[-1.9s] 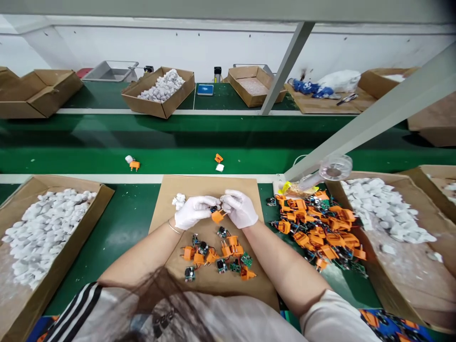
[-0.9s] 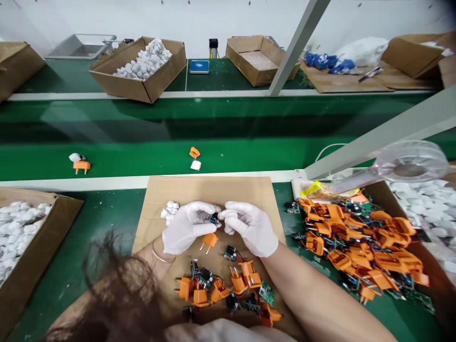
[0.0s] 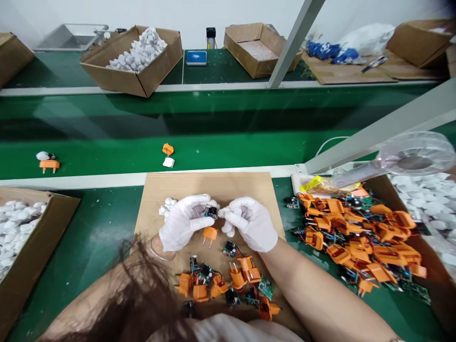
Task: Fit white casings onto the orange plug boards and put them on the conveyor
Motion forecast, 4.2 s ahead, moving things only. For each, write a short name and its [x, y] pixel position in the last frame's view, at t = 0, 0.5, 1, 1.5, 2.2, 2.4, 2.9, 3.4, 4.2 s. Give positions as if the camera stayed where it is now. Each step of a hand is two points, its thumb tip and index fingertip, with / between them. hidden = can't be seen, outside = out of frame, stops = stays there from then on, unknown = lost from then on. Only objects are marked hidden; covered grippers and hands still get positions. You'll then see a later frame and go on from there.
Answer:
orange plug with circuit board: [210, 230] [215, 229] [215, 226] [218, 232] [221, 241] [222, 244] [225, 254] [213, 247] [213, 247]
white plastic casing: hidden hidden hidden hidden [223, 225] [225, 225] [221, 231] [207, 230] [207, 229]
left hand: [213, 221]/[209, 200] [216, 221]/[210, 205] [217, 220]/[210, 208] [220, 224]/[212, 211] [221, 232]/[223, 219] [224, 242]/[230, 224] [227, 240]/[226, 224] [223, 238]/[225, 217] [223, 235]/[226, 219]
right hand: [224, 216]/[231, 209] [222, 214]/[225, 203] [220, 215]/[217, 208] [220, 217]/[225, 205] [218, 237]/[219, 219] [213, 245]/[219, 225] [213, 248]/[222, 233] [215, 240]/[206, 224] [216, 242]/[215, 223]

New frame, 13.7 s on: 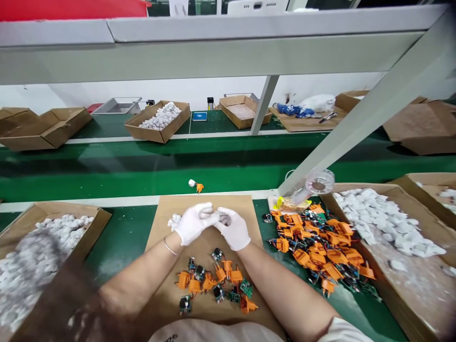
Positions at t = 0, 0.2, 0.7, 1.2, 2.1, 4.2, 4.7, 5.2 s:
left hand: [219, 218]/[215, 212] [219, 224]/[212, 222] [214, 220]/[209, 218] [206, 212]/[206, 212] [222, 235]/[220, 217] [190, 224]/[194, 221] [205, 235]/[205, 222] [193, 268]/[197, 257]
right hand: [212, 221]/[214, 213] [209, 226]/[211, 220] [212, 222]/[213, 222] [221, 216]/[229, 212] [224, 259]/[210, 211] [206, 227]/[208, 220] [201, 236]/[207, 225] [210, 222]/[214, 215]

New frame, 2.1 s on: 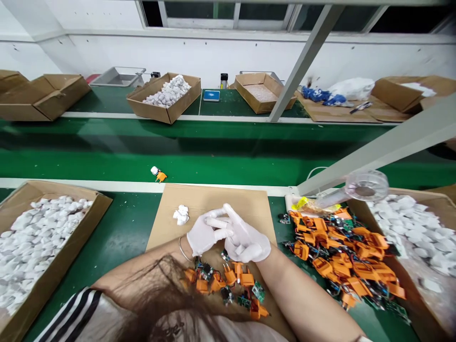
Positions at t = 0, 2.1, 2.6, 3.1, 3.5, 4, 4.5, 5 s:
orange plug with circuit board: [190, 276] [190, 276] [190, 276] [190, 277] [210, 249] [210, 242] [210, 243] [221, 260]
white plastic casing: hidden hidden hidden [221, 216] [231, 215] [227, 216] [225, 222] [236, 232]
left hand: [236, 236]/[233, 214] [198, 218]/[202, 215] [214, 231]/[215, 217] [200, 266]/[205, 254] [220, 238]/[217, 227] [216, 234]/[216, 223] [216, 228]/[220, 219] [229, 247]/[230, 231]
right hand: [238, 265]/[223, 207] [217, 224]/[219, 216] [212, 234]/[218, 222] [222, 220]/[226, 211] [232, 213]/[232, 205] [225, 222]/[226, 210] [217, 221]/[230, 213] [228, 231]/[235, 222]

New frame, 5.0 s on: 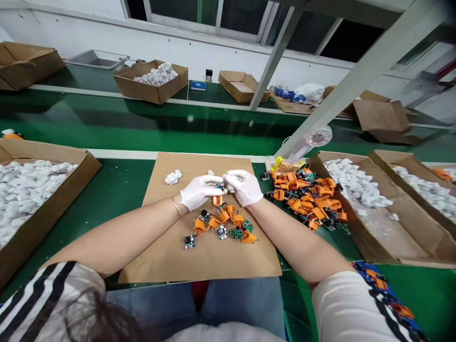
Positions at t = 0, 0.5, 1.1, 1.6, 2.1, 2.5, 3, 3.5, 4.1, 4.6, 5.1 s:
orange plug with circuit board: [217, 199] [220, 191] [215, 183] [213, 184] [213, 185] [213, 183] [214, 184] [214, 184] [217, 184] hidden hidden
white plastic casing: [229, 181] [230, 183] hidden hidden hidden hidden [225, 190] stops
left hand: [224, 191]/[223, 181] [222, 191]/[220, 180] [220, 192]/[217, 182] [220, 194]/[219, 185] [219, 195]/[220, 185] [220, 196]/[220, 186] [223, 199]/[223, 187] [223, 196]/[224, 187] [221, 195]/[226, 184] [231, 198]/[230, 192] [229, 195]/[229, 188]
right hand: [222, 178]/[227, 175] [224, 188]/[225, 181] [226, 189]/[228, 176] [226, 188]/[230, 179] [230, 182]/[230, 177] [229, 185]/[228, 183] [227, 192]/[227, 183] [228, 188]/[224, 183] [229, 194]/[223, 181] [223, 206]/[223, 186] [224, 199]/[222, 190]

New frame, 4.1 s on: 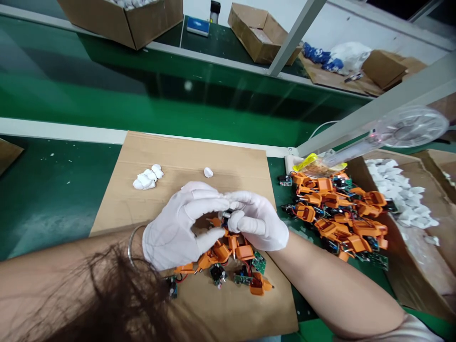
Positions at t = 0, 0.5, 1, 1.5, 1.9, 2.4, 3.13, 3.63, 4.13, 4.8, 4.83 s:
orange plug with circuit board: [217, 222] hidden hidden hidden [218, 232] [222, 242] [223, 248] [223, 251] [223, 252] [237, 240] [237, 240]
white plastic casing: [234, 221] [236, 219] [231, 222] [231, 225] [227, 225] [228, 230] [228, 232] [230, 235] [229, 238] [224, 242] [223, 243]
left hand: [221, 223]/[233, 209] [240, 238]/[238, 225] [234, 228]/[237, 216] [229, 227]/[235, 218] [226, 225]/[233, 212] [221, 224]/[233, 221] [216, 221]/[232, 229] [214, 222]/[237, 230] [214, 224]/[239, 229] [226, 246]/[240, 226] [226, 246]/[239, 229]
right hand: [235, 230]/[226, 201] [223, 249]/[225, 208] [226, 240]/[223, 217] [229, 243]/[220, 220] [232, 226]/[218, 212] [223, 246]/[221, 225] [223, 255]/[218, 220] [225, 261]/[219, 226] [228, 261]/[222, 223] [228, 267]/[224, 236] [227, 268]/[224, 237]

